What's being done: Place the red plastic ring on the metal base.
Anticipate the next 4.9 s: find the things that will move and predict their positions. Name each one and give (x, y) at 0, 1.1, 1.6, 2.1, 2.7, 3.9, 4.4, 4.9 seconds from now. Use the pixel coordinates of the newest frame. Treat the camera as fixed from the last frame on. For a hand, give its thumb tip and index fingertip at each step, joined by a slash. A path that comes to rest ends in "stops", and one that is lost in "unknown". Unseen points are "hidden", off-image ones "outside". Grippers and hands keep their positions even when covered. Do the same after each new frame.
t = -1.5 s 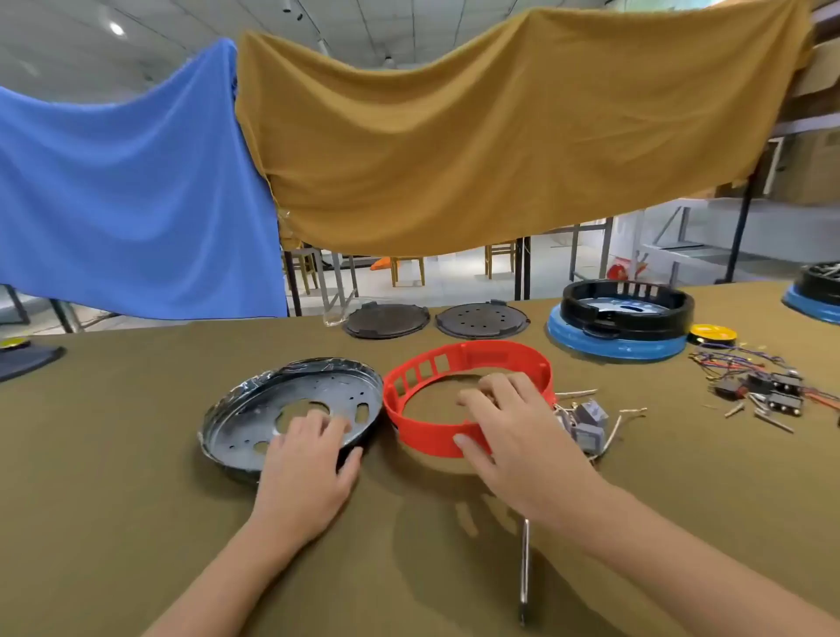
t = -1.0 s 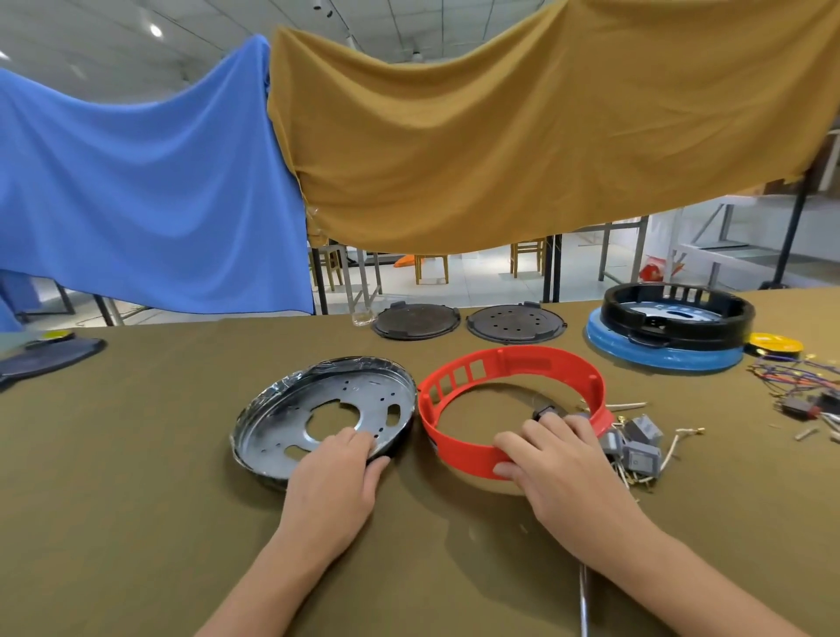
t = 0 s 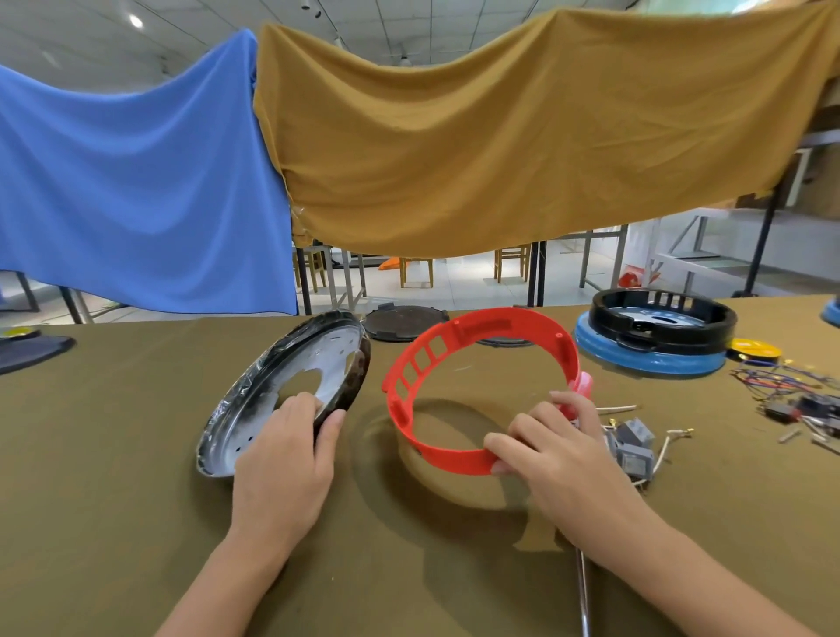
red plastic ring: (466, 461) (469, 447) (460, 450) (505, 326) (457, 464) (384, 459) (382, 464) (375, 486)
round metal base: (289, 391) (315, 419) (363, 426) (380, 429) (371, 416) stops
left hand: (336, 413)/(316, 438) (255, 395)/(272, 403) (317, 421)/(288, 448) (329, 419)/(309, 402) (367, 419)/(365, 384) (306, 392)/(302, 372) (312, 407)/(306, 392) (276, 417)/(284, 404)
right hand: (499, 443)/(499, 444) (509, 439)/(506, 429) (497, 445)/(494, 436) (532, 391)/(525, 378) (535, 402)/(514, 403) (460, 391)/(458, 369) (452, 399)/(437, 388) (454, 401)/(448, 376)

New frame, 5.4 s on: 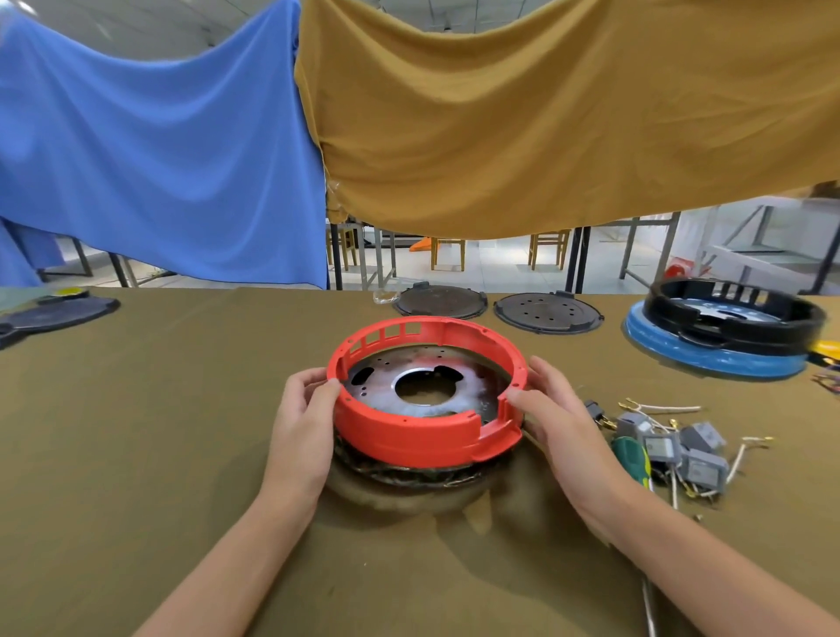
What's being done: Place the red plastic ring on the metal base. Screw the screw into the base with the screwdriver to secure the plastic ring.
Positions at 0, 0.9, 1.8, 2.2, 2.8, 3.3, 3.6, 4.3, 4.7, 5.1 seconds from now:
red plastic ring: (423, 443) (425, 426) (430, 424) (429, 422) (429, 423) (429, 437) (425, 452) (444, 436) (462, 480) (439, 485)
round metal base: (423, 391) (423, 391) (423, 391) (423, 391) (430, 377) (427, 362) (427, 350) (452, 341) (460, 395) (441, 400)
left hand: (331, 381)/(339, 369) (362, 380)/(346, 364) (367, 379)/(352, 363) (367, 378)/(353, 361) (354, 370)/(361, 369) (365, 389)/(368, 367) (355, 374)/(356, 352) (410, 463)/(424, 391) (473, 501)/(443, 460) (344, 387)/(352, 392)
right hand: (500, 397)/(507, 351) (500, 401)/(503, 350) (506, 389)/(508, 345) (504, 388)/(510, 345) (509, 380)/(493, 363) (514, 374)/(510, 359) (522, 379)/(518, 349) (553, 349)/(526, 355) (555, 377)/(537, 384) (548, 383)/(529, 395)

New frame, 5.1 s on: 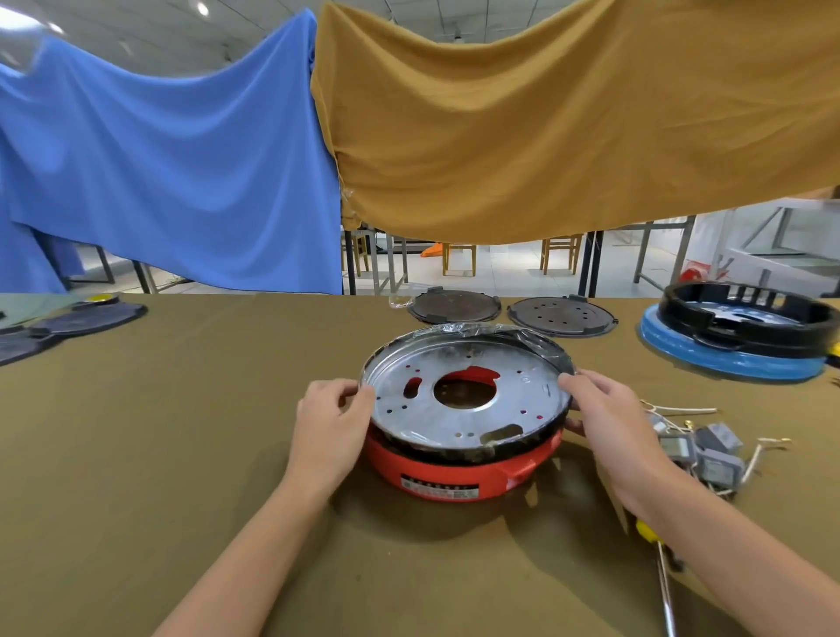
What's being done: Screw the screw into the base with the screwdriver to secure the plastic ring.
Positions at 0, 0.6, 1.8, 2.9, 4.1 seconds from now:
red plastic ring: (457, 478) (457, 478) (457, 478) (457, 478) (454, 521)
round metal base: (466, 393) (446, 378) (454, 381) (455, 397) (449, 416)
left hand: (366, 387)/(372, 392) (352, 377)/(348, 353) (356, 381)/(367, 362) (358, 393)/(368, 387) (353, 395)/(360, 418)
right hand: (563, 383)/(544, 395) (549, 374)/(539, 352) (553, 395)/(551, 353) (549, 394)/(535, 371) (554, 397)/(517, 384)

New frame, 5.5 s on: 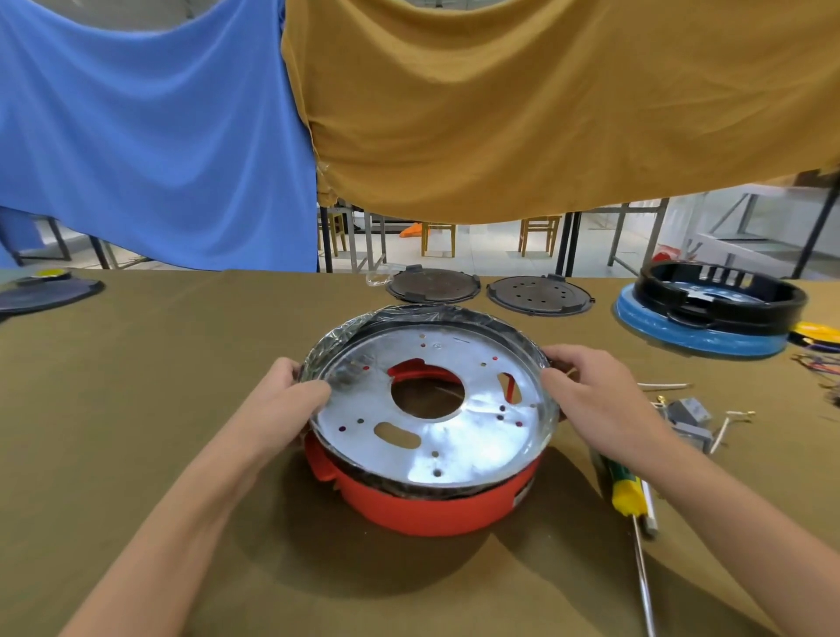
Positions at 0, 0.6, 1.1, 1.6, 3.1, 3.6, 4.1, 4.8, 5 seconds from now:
left hand: (319, 395)/(316, 386) (317, 415)/(322, 396) (329, 390)/(317, 393) (329, 389)/(320, 400) (304, 383)/(300, 386) (310, 366)/(312, 370) (320, 376)/(316, 383) (322, 394)/(316, 403) (324, 395)/(319, 403)
right hand: (543, 370)/(530, 379) (535, 390)/(532, 382) (539, 361)/(523, 352) (542, 370)/(521, 345) (537, 414)/(554, 399) (531, 357)/(533, 360) (545, 377)/(544, 369) (543, 398)/(546, 391) (543, 396)/(546, 393)

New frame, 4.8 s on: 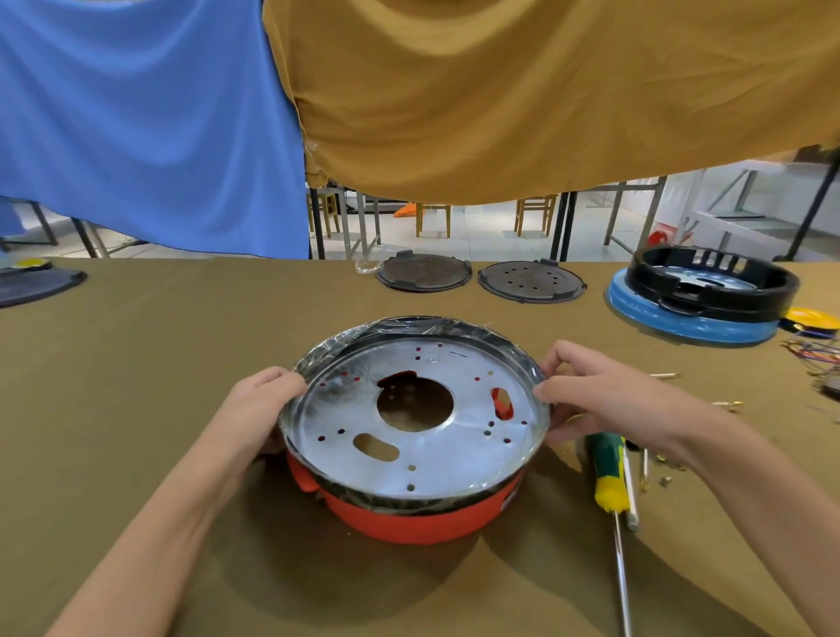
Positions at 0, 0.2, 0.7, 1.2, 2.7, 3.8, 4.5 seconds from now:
green and yellow screwdriver: (610, 490) (610, 490) (610, 490) (610, 490) (610, 490) (630, 398) (633, 349)
left hand: (306, 391)/(299, 402) (308, 392)/(302, 403) (304, 393)/(295, 397) (305, 394)/(295, 395) (312, 378)/(315, 402) (296, 358)/(309, 398) (294, 372)/(297, 391)
right hand: (528, 394)/(532, 386) (528, 392)/(532, 388) (527, 385)/(529, 385) (527, 387)/(531, 387) (529, 385)/(531, 394) (641, 351)/(651, 372) (606, 409)/(617, 402)

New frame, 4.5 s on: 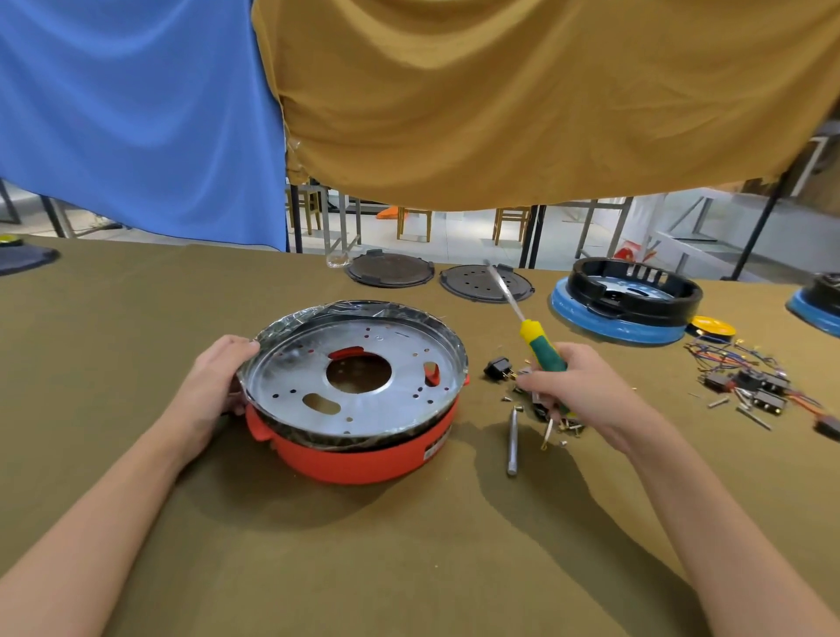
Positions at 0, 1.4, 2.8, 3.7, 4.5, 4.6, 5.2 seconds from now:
round metal base: (356, 373) (366, 377) (367, 379) (361, 372) (355, 353) (355, 354) (373, 345)
green and yellow screwdriver: (533, 332) (472, 299) (408, 336) (489, 318) (510, 335) (511, 335) (506, 344)
left hand: (256, 343)/(258, 360) (259, 345)/(267, 361) (258, 345)/(262, 361) (313, 329)/(306, 313) (447, 379)/(419, 399) (446, 381)/(419, 400) (440, 383)/(433, 412)
right hand: (518, 384)/(527, 380) (470, 354)/(466, 342) (450, 388)/(452, 360) (462, 349)/(484, 366) (472, 363)/(472, 365) (468, 370)/(475, 368) (463, 376)/(468, 368)

